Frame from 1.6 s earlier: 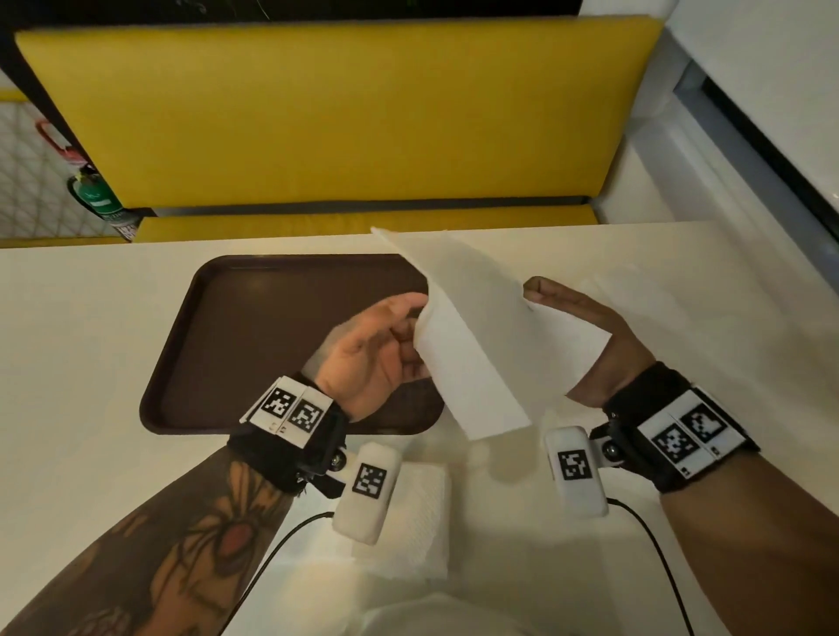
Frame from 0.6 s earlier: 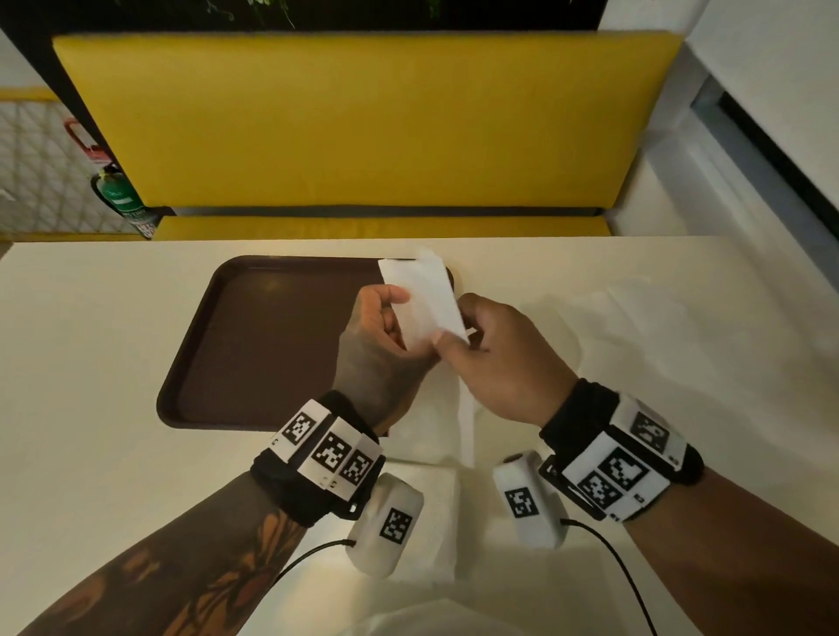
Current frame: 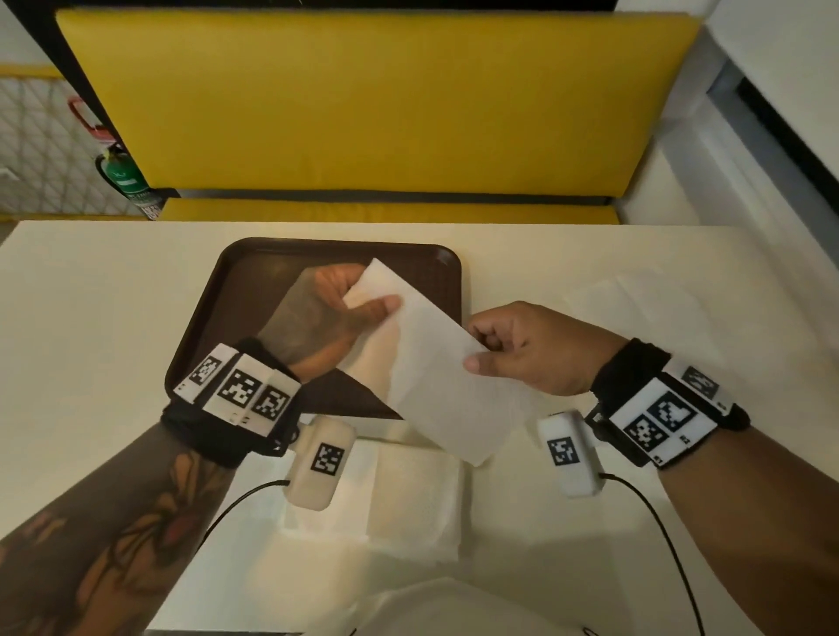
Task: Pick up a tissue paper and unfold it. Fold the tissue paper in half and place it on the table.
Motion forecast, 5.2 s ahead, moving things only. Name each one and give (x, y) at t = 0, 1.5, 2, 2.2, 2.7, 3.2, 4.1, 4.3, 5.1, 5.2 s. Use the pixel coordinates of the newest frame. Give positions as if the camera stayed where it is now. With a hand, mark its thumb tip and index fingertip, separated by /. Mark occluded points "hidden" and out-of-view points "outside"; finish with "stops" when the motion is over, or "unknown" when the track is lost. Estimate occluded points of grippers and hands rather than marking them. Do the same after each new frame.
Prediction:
white tissue paper: (433, 365) (421, 490) stops
white tissue paper: hidden hidden (659, 394) (653, 391) (607, 400) (570, 402) (509, 313) (510, 310) (461, 301) (464, 300)
left hand: (398, 298)/(395, 297) (377, 418)/(379, 413) (463, 379)/(460, 389) (472, 386)/(469, 389) (531, 406)/(507, 385) (531, 376)/(512, 340) (495, 321)/(502, 297) (458, 309)/(478, 287) (395, 293)/(392, 273) (387, 296)/(387, 269)
right hand: (464, 359)/(459, 362) (469, 407)/(481, 404) (593, 408)/(595, 411) (575, 399)/(603, 398) (551, 340)/(602, 358) (527, 354)/(545, 366) (597, 246)/(583, 273) (556, 290)/(516, 299) (532, 300)/(517, 274) (535, 295)/(520, 276)

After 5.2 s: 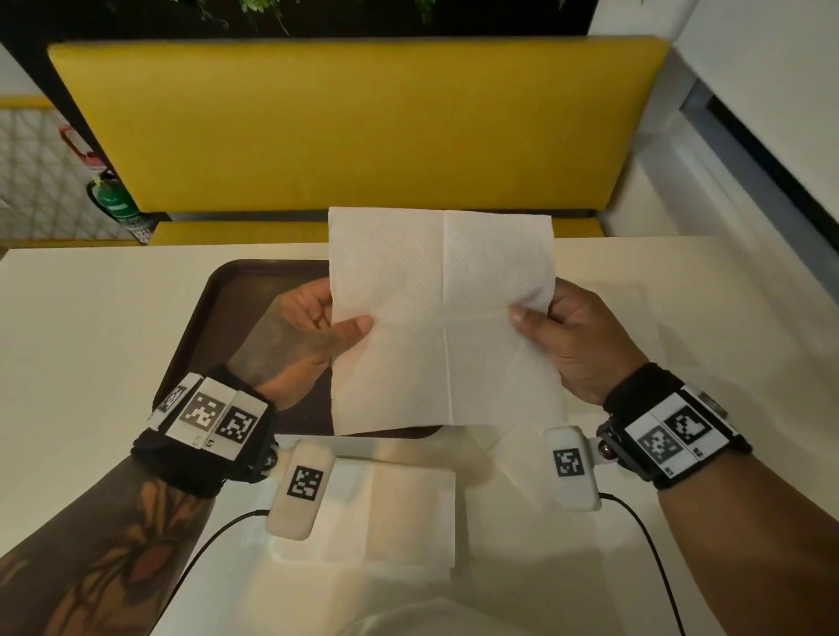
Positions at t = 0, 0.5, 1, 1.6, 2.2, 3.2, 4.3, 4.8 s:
white tissue paper: (443, 319) (432, 361) (393, 436) (369, 522) (375, 516) stops
white tissue paper: hidden hidden hidden (513, 406) (513, 406) (495, 357) (446, 312) (446, 348)
left hand: (368, 316)/(369, 289) (318, 341)/(347, 323) (321, 407)/(310, 364) (318, 484)/(304, 444) (333, 453)/(338, 442) (501, 363)/(500, 350) (365, 311)/(369, 284) (326, 323)/(349, 304)
right hand: (514, 311)/(499, 293) (514, 291)/(506, 304) (466, 383)/(465, 383) (432, 492)/(443, 478) (417, 460)/(433, 451) (464, 312)/(469, 341) (533, 311)/(516, 292) (524, 291)/(521, 312)

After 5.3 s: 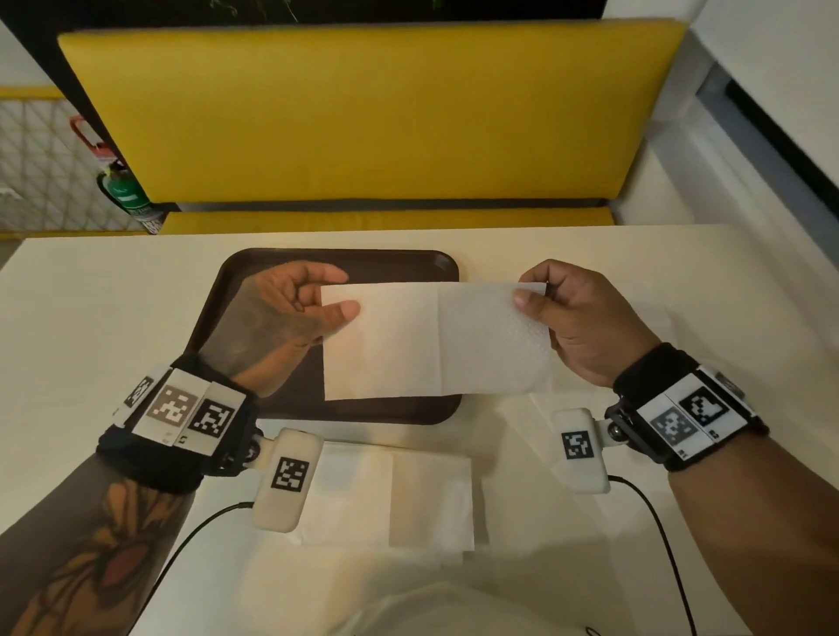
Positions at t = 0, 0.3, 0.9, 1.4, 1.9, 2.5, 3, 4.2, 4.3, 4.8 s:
white tissue paper: (438, 340) (401, 404) (371, 510) (387, 500) (404, 496) stops
white tissue paper: (604, 338) (604, 338) (604, 338) (604, 338) (604, 338) (560, 329) (481, 323) (449, 328) (453, 330) (428, 349)
left hand: (359, 307)/(349, 278) (330, 359)/(327, 343) (338, 467)/(327, 432) (353, 453)/(362, 434) (444, 385)/(447, 386) (547, 388)/(521, 330) (416, 313)/(437, 300) (332, 303)/(359, 302) (322, 306)/(356, 292) (359, 316)/(354, 301)
right hand: (516, 297)/(515, 300) (484, 360)/(491, 362) (447, 469)/(461, 456) (424, 474)/(426, 460) (553, 407)/(551, 405) (547, 299)/(539, 314) (544, 271)/(538, 280) (540, 281)/(525, 300) (525, 285)/(522, 284) (495, 321)/(493, 317)

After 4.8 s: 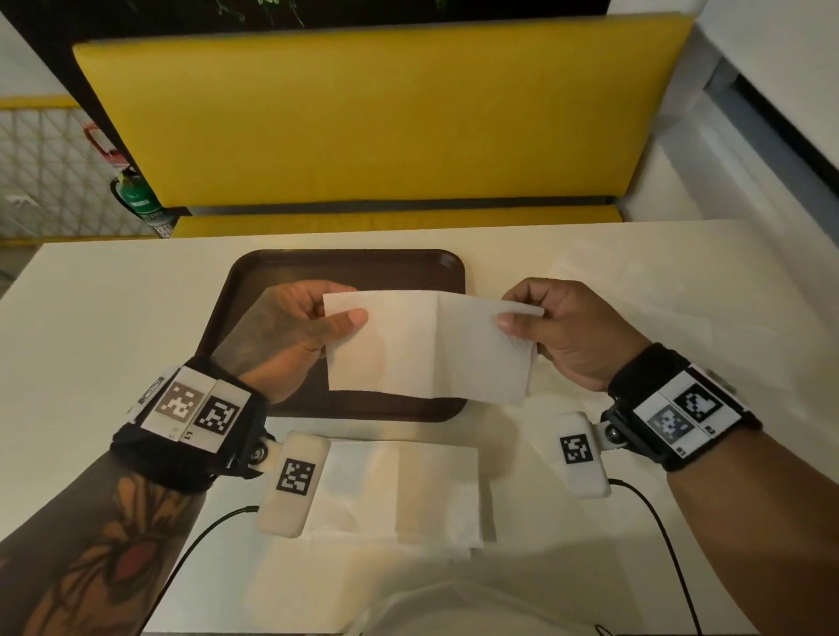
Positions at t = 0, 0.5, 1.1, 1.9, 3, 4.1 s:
white tissue paper: (434, 345) (406, 444) (390, 493) (400, 501) stops
white tissue paper: hidden hidden hidden hidden (496, 339) (478, 289)
left hand: (366, 313)/(361, 299) (344, 419)/(338, 398) (346, 471)/(329, 421) (379, 443)/(376, 417) (486, 342)/(494, 333) (394, 279)/(394, 263)
right hand: (500, 317)/(498, 313) (472, 407)/(477, 409) (441, 466)/(449, 438) (465, 433)/(482, 419) (506, 292)/(499, 319) (553, 288)/(541, 262)

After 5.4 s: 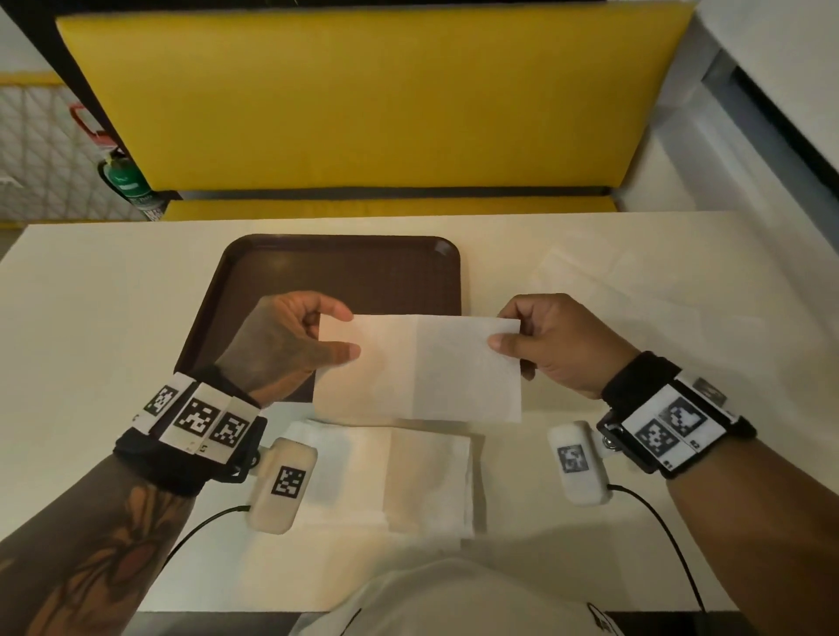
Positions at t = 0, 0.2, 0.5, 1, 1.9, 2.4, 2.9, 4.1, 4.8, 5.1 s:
white tissue paper: (417, 368) (393, 423) (377, 480) (376, 487) (403, 469) stops
white tissue paper: hidden hidden (603, 312) (603, 312) (603, 312) (576, 311) (522, 315) (472, 270) (478, 263) (478, 294)
left hand: (357, 345)/(350, 316) (335, 407)/(333, 374) (334, 459)/(330, 427) (362, 466)/(374, 432) (474, 345)/(474, 346) (529, 380)/(508, 334) (518, 308)/(527, 315) (405, 251)/(402, 235) (379, 245)/(386, 237) (358, 266)/(385, 263)
right hand: (493, 339)/(497, 340) (467, 394)/(474, 392) (445, 448)/(454, 443) (408, 468)/(402, 438) (541, 343)/(551, 349) (532, 307)/(541, 304) (514, 270)/(522, 305) (553, 255)/(541, 254) (560, 239)/(547, 222) (571, 229)/(559, 248)

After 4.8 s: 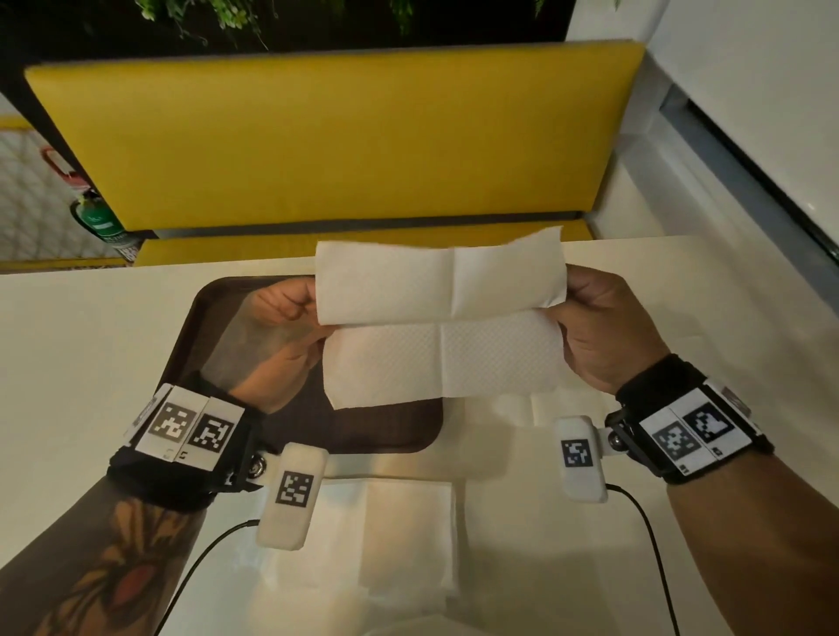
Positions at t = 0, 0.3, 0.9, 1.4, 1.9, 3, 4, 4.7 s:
white tissue paper: (443, 320) (445, 352) (401, 385) (343, 537) (337, 566) (382, 552) stops
white tissue paper: hidden hidden hidden (526, 367) (526, 367) (526, 367) (436, 329) (437, 322)
left hand: (340, 307)/(350, 294) (324, 323)/(348, 323) (336, 334)/(335, 336) (302, 480)/(292, 456) (316, 509)/(290, 464) (436, 407)/(433, 399) (427, 331)/(441, 324) (380, 317)/(382, 301)
right hand: (526, 287)/(512, 273) (537, 276)/(525, 296) (489, 341)/(483, 337) (428, 484)/(433, 474) (427, 508)/(433, 477) (535, 401)/(531, 391) (518, 313)/(524, 313) (526, 314)/(520, 307)

